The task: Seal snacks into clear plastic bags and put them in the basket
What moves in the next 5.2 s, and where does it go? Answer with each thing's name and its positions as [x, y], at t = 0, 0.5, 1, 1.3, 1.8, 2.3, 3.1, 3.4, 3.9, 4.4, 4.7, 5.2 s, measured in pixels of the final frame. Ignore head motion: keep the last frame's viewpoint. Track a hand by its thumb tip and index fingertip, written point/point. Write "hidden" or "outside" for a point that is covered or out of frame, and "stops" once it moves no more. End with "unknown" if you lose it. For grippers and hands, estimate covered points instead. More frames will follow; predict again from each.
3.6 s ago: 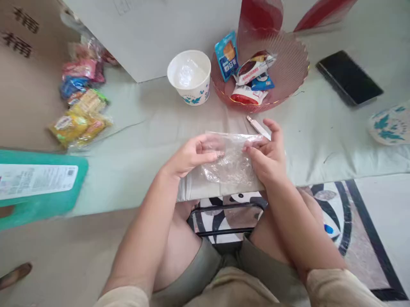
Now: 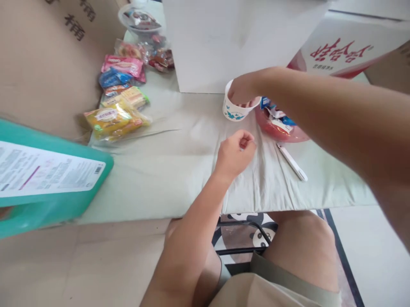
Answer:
clear plastic bag: [117, 121] [112, 127] [191, 132] [310, 146] [278, 163] [261, 156] [266, 151] [265, 152] [270, 150] [273, 149] [264, 140] [256, 164]
pair of yellow snack packets: [115, 119] [109, 125] [191, 132] [300, 160] [276, 164] [259, 156] [264, 156] [263, 155] [270, 156] [272, 152] [264, 146] [254, 163]
white utility knife: [292, 162] [292, 162] [292, 162] [292, 162] [292, 162] [292, 162] [292, 162] [294, 163] [300, 173] [295, 179] [275, 196] [300, 177]
right hand: [224, 76]/[234, 80] [132, 125]/[100, 109] [193, 148]/[184, 123] [306, 159]/[297, 145] [289, 166]/[268, 166] [272, 181]/[274, 178] [293, 168]/[289, 165] [299, 172]/[299, 170] [300, 180]/[291, 186] [291, 186]/[281, 194] [273, 202]/[266, 216] [304, 185]/[296, 177]

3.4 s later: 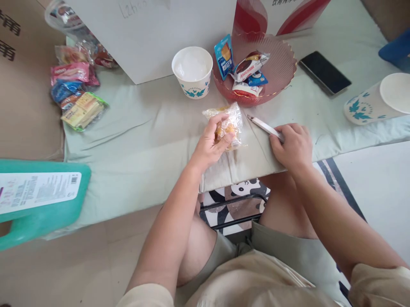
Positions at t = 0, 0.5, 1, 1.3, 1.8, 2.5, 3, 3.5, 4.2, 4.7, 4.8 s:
clear plastic bag: [227, 125] [232, 122] [233, 119] [219, 113] [223, 140] [220, 145] [227, 150] [224, 130] [227, 144] [226, 161] [227, 163]
pair of yellow snack packets: [225, 129] [232, 128] [232, 123] [220, 119] [219, 140] [219, 147] [229, 150] [227, 132] [228, 141] [231, 146] [231, 146]
white utility knife: [266, 128] [254, 138] [250, 145] [237, 167] [273, 141] [286, 126] stops
left hand: [234, 134]/[229, 119] [238, 132]/[235, 123] [235, 133]/[232, 124] [215, 120]/[213, 115] [225, 138]/[208, 121] [206, 126]/[198, 143] [207, 128]/[197, 131] [185, 121]/[184, 129] [217, 148]/[204, 148] [213, 179]/[202, 188] [210, 183]/[200, 193]
right hand: [273, 137]/[274, 134] [255, 145]/[253, 153] [248, 153]/[243, 164] [236, 173]/[235, 188] [278, 148]/[272, 143] [238, 157]/[228, 156] [262, 154]/[256, 151] [270, 141]/[273, 145] [268, 142]/[267, 143] [267, 182]/[265, 182] [268, 174]/[271, 178]

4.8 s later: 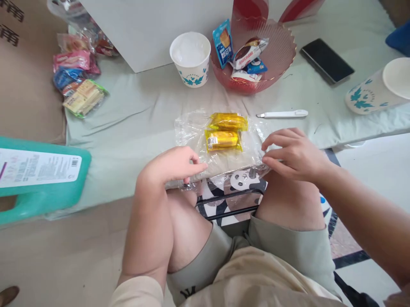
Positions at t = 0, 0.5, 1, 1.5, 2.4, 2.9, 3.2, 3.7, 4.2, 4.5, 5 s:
clear plastic bag: [221, 148] [223, 160] [226, 155] [223, 159] [234, 138] [227, 144] [222, 136] [231, 136] [234, 129] [237, 125] [252, 128]
pair of yellow snack packets: [225, 131] [221, 131] [229, 127] [226, 134] [255, 62] stops
left hand: [205, 169]/[194, 177] [206, 108]/[216, 114] [203, 106]/[215, 114] [209, 112]/[217, 119] [210, 110]/[220, 119] [205, 100]/[213, 110] [165, 88]/[180, 103] [197, 156]/[200, 159] [200, 148]/[198, 152] [207, 155]/[209, 144] [196, 123]/[198, 137]
right hand: [262, 159]/[265, 165] [224, 148]/[211, 120] [235, 135]/[227, 113] [225, 152]/[225, 137] [268, 40]/[254, 21] [260, 164]/[259, 165] [263, 164]/[265, 167] [278, 157]/[272, 154] [281, 132]/[276, 143] [282, 124]/[272, 137] [295, 141]/[286, 146]

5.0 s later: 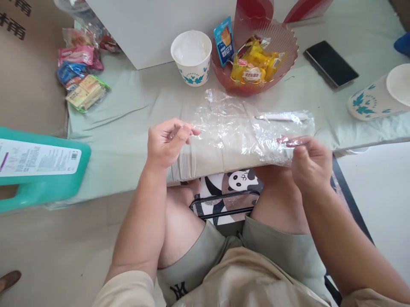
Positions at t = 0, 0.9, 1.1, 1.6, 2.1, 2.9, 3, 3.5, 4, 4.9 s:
clear plastic bag: [247, 130] [236, 155] [236, 155] [235, 146] [239, 148] [246, 142] [248, 144] [241, 148] [230, 143] [235, 159]
left hand: [191, 123]/[193, 136] [203, 117]/[209, 131] [213, 143]/[218, 132] [194, 109]/[192, 115] [200, 141]/[196, 139] [215, 125]/[211, 124] [215, 127]/[213, 123] [195, 138]/[204, 130] [188, 136]/[192, 129] [201, 139]/[207, 120]
right hand: [290, 145]/[281, 149] [282, 156]/[277, 160] [280, 156]/[275, 159] [280, 157]/[276, 159] [287, 153]/[281, 156] unknown

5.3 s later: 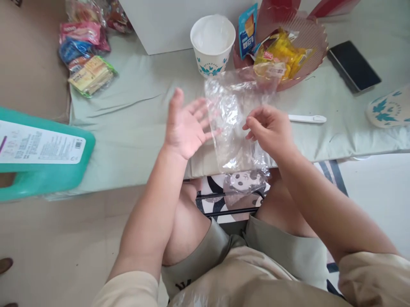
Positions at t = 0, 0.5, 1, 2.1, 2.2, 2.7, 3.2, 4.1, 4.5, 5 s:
clear plastic bag: [240, 124] [241, 122] [247, 139] [236, 133] [238, 137] [236, 129] [240, 116] [237, 119] [241, 123] [245, 126]
left hand: [217, 102]/[216, 99] [228, 119]/[232, 122] [232, 130]/[238, 130] [221, 111]/[204, 120] [224, 111]/[204, 122] [196, 86]/[204, 93] [230, 112]/[227, 111] [223, 118]/[219, 109] [225, 124]/[226, 103] [227, 112]/[229, 112]
right hand: [245, 122]/[246, 124] [249, 136]/[250, 123] [254, 132]/[255, 123] [271, 113]/[266, 104] [271, 113]/[262, 105] [247, 114]/[251, 102] [246, 120]/[247, 118] [251, 125]/[250, 123] [256, 120]/[248, 112] [240, 142]/[239, 145]

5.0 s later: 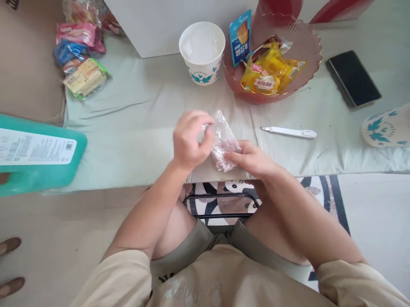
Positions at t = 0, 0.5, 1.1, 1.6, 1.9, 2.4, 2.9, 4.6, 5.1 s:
clear plastic bag: [224, 142] [222, 137] [229, 134] [211, 116] [195, 24] [197, 35] [199, 43] stops
green-edged cracker pack in clear wrap: [85, 78] [85, 78] [85, 78] [85, 78] [85, 78] [85, 78] [85, 78] [120, 95] [247, 110]
left hand: [211, 125]/[212, 126] [219, 137]/[225, 127] [223, 133]/[225, 126] [207, 115]/[200, 114] [182, 52]/[183, 38] [208, 64]/[207, 67] [201, 81]/[201, 84] [226, 125]/[233, 116] [229, 127]/[227, 125]
right hand: [222, 156]/[221, 158] [228, 139]/[222, 135] [236, 127]/[239, 130] [232, 131]/[234, 123] [231, 132]/[228, 129] [231, 128]/[228, 126] [229, 130]/[227, 129] [135, 102]/[117, 94] [259, 120]/[251, 118]

